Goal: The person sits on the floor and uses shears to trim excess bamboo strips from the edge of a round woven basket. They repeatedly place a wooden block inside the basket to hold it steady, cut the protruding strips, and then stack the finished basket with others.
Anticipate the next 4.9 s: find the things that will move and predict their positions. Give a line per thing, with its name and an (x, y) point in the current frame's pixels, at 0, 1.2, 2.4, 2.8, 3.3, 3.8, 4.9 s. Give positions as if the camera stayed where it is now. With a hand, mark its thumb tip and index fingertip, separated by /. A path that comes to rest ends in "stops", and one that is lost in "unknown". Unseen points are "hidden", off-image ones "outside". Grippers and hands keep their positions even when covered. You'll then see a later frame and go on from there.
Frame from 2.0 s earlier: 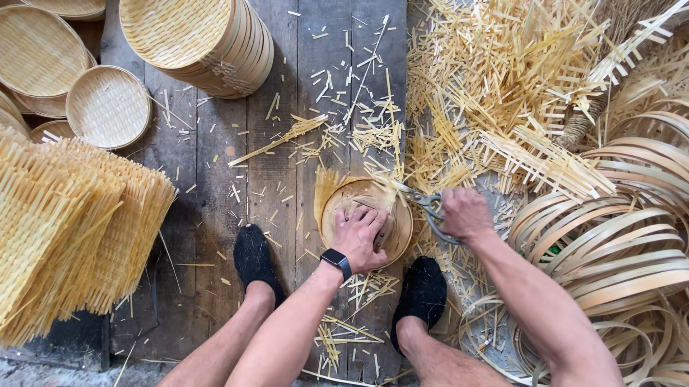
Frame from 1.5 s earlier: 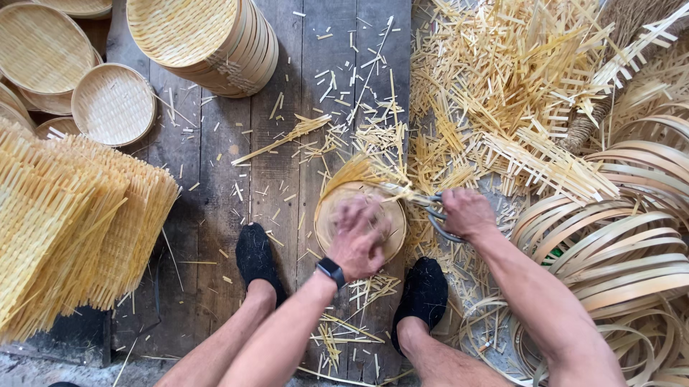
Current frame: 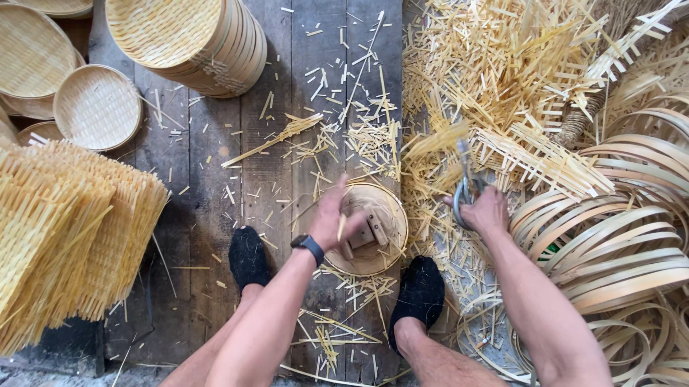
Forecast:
metal shears: (466, 183) (491, 177) stops
round wooden block with handle: (364, 228) (373, 226) (380, 211) (402, 209) (421, 224) (387, 214) hidden
round woven basket: (362, 229) (374, 228) (384, 214) (381, 203) (366, 202) (296, 189) (375, 186)
left hand: (364, 217)/(355, 185) (337, 210)/(336, 210) (374, 247)/(368, 237) (369, 227)/(362, 202) (345, 197)/(343, 187) (241, 180)/(255, 182) (380, 248)/(390, 231)
right hand: (460, 205)/(470, 203) (418, 237)/(419, 241) (424, 239)/(421, 244) (399, 234)/(428, 204) (439, 253)/(424, 210) (427, 231)/(421, 218) (418, 260)/(417, 254)

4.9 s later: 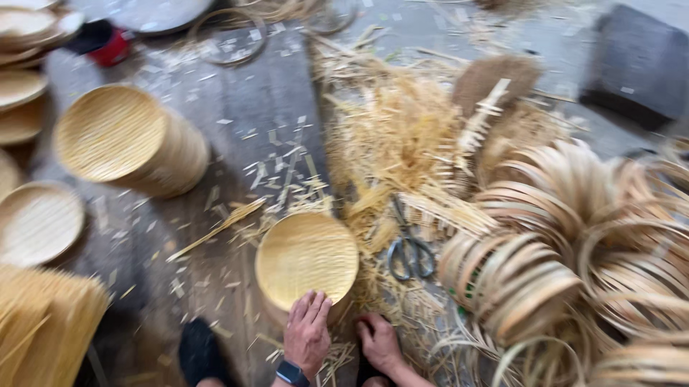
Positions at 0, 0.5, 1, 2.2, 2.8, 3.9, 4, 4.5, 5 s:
round woven basket: (307, 261) (99, 132) (84, 130) (98, 131) stops
woven bamboo mat: hidden hidden hidden outside (294, 278) (297, 273) stops
bamboo hoop: hidden hidden hidden hidden hidden (639, 307) (644, 307) (645, 244) (575, 207)
left hand: (321, 318)/(327, 299) (138, 176)/(149, 165) (121, 169)/(133, 155) outside (315, 339)/(322, 319) (224, 279)/(187, 276) (220, 280)/(182, 277) (215, 278)/(179, 270) (314, 265)/(312, 245)
right hand: (360, 324)/(358, 318) (360, 327)/(356, 322) (353, 323)/(351, 316) (353, 327)/(351, 322) (345, 272)/(340, 266) (613, 291)/(624, 291) (630, 298)/(650, 301) outside (676, 193)/(672, 185)

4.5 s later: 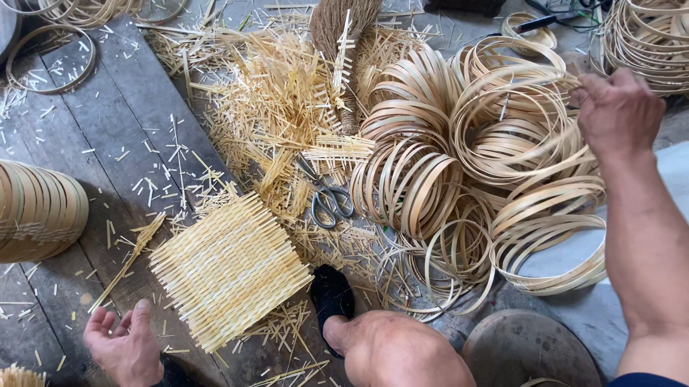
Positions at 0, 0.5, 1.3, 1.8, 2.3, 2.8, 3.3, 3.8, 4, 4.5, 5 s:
woven bamboo mat: (230, 271) (230, 271) (230, 271) (230, 271) (230, 271) (230, 271) (230, 271) (230, 271) (230, 271) (230, 271) (230, 247)
bamboo hoop: (522, 124) (437, 110) (225, 273) (128, 279) (202, 272) (232, 259) (239, 261) (243, 263) (244, 262) (246, 264) (242, 251)
left hand: (144, 303)/(102, 310) (217, 254)/(212, 236) (122, 279)/(139, 305) (155, 268)/(177, 265) (117, 301)/(139, 295) (184, 285)/(180, 281) (202, 289)/(192, 287) (206, 294)/(196, 293) (206, 292)/(198, 291) (206, 290)/(201, 287) (215, 222)/(218, 219)
right hand: (576, 94)/(578, 93) (504, 67)/(501, 62) (226, 192)/(265, 206) (173, 282)/(167, 260) (247, 216)/(236, 225) (273, 233)/(271, 224) (275, 236)/(273, 226) (277, 236)/(280, 227) (279, 234)/(280, 226) (276, 240)/(279, 230) (242, 294)/(217, 277)

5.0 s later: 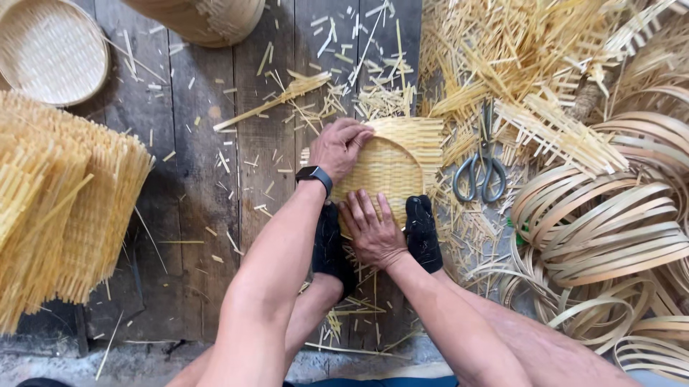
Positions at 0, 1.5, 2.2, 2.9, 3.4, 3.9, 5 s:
metal shears: (482, 156) (482, 156) (482, 156) (482, 156) (482, 156) (474, 170) (464, 206)
round wooden block with handle: hidden hidden hidden hidden hidden (385, 196) (371, 193)
woven bamboo mat: (374, 178) (368, 186) (374, 186) (359, 193) (374, 202) (384, 205) (370, 195)
bamboo hoop: (375, 185) (368, 188) (374, 187) (359, 195) (374, 203) (384, 206) (371, 196)
left hand: (368, 138)/(370, 134) (369, 128)/(357, 143) (367, 123)/(353, 143) (311, 168)/(310, 171) (360, 165)/(332, 131) (362, 241)/(370, 236) (390, 213)/(359, 163)
right hand: (353, 227)/(343, 199) (398, 135)/(396, 156) (400, 137)/(392, 164) (310, 157)/(329, 148) (419, 129)/(421, 133) (461, 206)/(475, 196) (451, 222)/(467, 224)

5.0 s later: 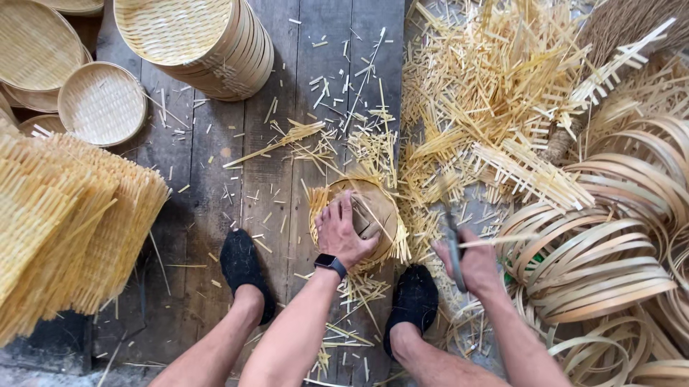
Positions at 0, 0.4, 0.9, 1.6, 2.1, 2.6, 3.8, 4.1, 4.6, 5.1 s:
metal shears: (452, 234) (415, 215) (422, 207) (413, 205) (411, 204) (413, 203) (409, 203) (416, 207) (418, 209) (412, 204)
round wooden block with handle: (357, 218) (363, 222) (361, 223) (367, 223) (363, 226) (358, 226) (357, 225) (357, 227) (356, 231) (362, 233)
woven bamboo mat: (357, 220) (363, 224) (361, 225) (365, 225) (362, 227) (358, 225) (357, 224) (356, 229) (356, 232) (364, 233)
bamboo hoop: (357, 220) (363, 224) (361, 225) (365, 225) (362, 227) (358, 225) (357, 224) (356, 229) (356, 232) (364, 233)
left hand: (377, 238)/(346, 190) (381, 239)/(356, 193) (370, 251)/(373, 197) (368, 244)/(367, 199) (363, 251)/(376, 204) (379, 248)/(370, 209) (379, 241)/(338, 198) (366, 251)/(354, 195) (390, 238)/(357, 197) (379, 259)/(385, 210)
right hand: (434, 248)/(452, 251) (429, 226)/(446, 222) (439, 209)/(451, 211) (430, 213)/(439, 203) (437, 206)/(442, 203) (428, 208)/(441, 203) (420, 217)/(438, 201) (440, 209)/(447, 208) (433, 213)/(444, 208) (420, 219)/(441, 207)

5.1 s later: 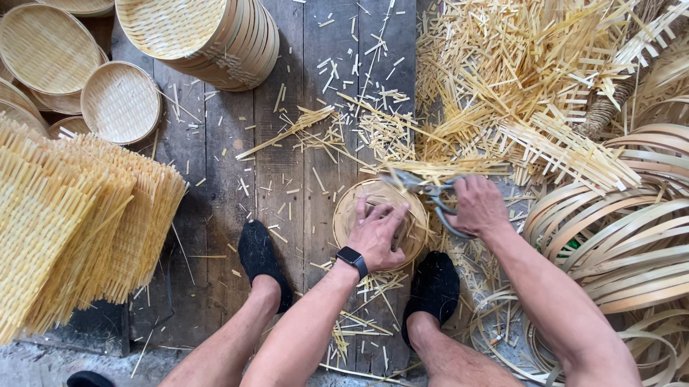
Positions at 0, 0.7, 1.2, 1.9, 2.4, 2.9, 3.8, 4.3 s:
metal shears: (433, 191) (445, 195) (451, 189) (434, 201) (475, 178) stops
left hand: (396, 249)/(402, 199) (398, 243)/(364, 194) (387, 256)/(376, 196) (379, 255)/(373, 202) (380, 188)/(373, 181) (369, 179)/(368, 180) (351, 252)/(359, 249) (352, 248)/(357, 245)
right hand: (442, 207)/(465, 193) (461, 201)/(474, 203) (462, 204)/(479, 203) (456, 206)/(468, 204) (427, 214)/(432, 204) (414, 215)/(421, 215) (416, 251)/(410, 254) (415, 243)/(420, 239)

